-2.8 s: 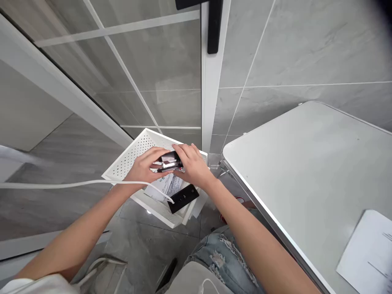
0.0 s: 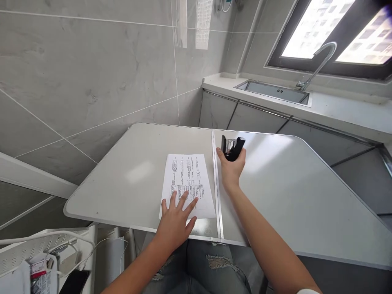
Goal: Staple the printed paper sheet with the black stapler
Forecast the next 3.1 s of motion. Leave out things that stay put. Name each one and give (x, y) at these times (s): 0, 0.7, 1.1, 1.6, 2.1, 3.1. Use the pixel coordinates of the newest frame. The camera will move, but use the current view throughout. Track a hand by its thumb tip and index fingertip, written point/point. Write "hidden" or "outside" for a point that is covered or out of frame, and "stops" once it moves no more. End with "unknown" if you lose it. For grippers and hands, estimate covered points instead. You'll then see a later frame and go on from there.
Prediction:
black stapler: (232, 148) (184, 171) (187, 174) (188, 174) (185, 172) (194, 171)
left hand: (192, 215)/(198, 197) (166, 172)/(170, 167) (158, 168)/(164, 167) (148, 168)/(157, 166) (162, 173)/(171, 171) (169, 189)/(170, 181)
right hand: (219, 148)/(229, 148) (191, 176)/(185, 162) (199, 167)/(192, 161) (201, 167)/(194, 165) (194, 178)/(186, 176) (197, 174)/(197, 168)

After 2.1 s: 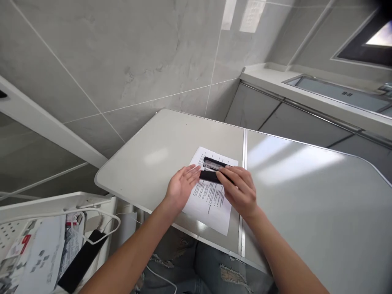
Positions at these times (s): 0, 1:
black stapler: (214, 171) (226, 173)
left hand: (187, 166)/(196, 166) (191, 184)/(194, 176)
right hand: (222, 180)/(213, 176) (229, 177)/(230, 170)

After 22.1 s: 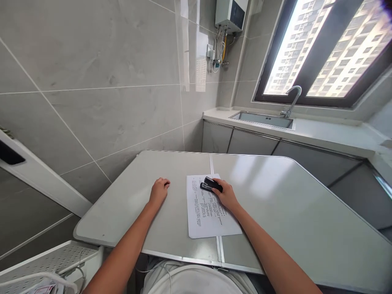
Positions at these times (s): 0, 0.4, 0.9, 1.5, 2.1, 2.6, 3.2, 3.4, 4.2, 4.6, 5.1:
left hand: (167, 183)/(171, 183) (172, 178)/(174, 178) (187, 175)/(189, 177) (195, 182)/(196, 184) (188, 178)/(188, 185) (184, 176)/(184, 183) (194, 182)/(192, 183) (193, 183)/(196, 183) unknown
right hand: (214, 187)/(212, 179) (211, 189)/(209, 182) (211, 187)/(210, 180) (209, 189)/(207, 181) (220, 193)/(211, 184) (220, 193)/(212, 184) (208, 194)/(207, 189) (210, 191)/(210, 186) (213, 192)/(212, 188) stops

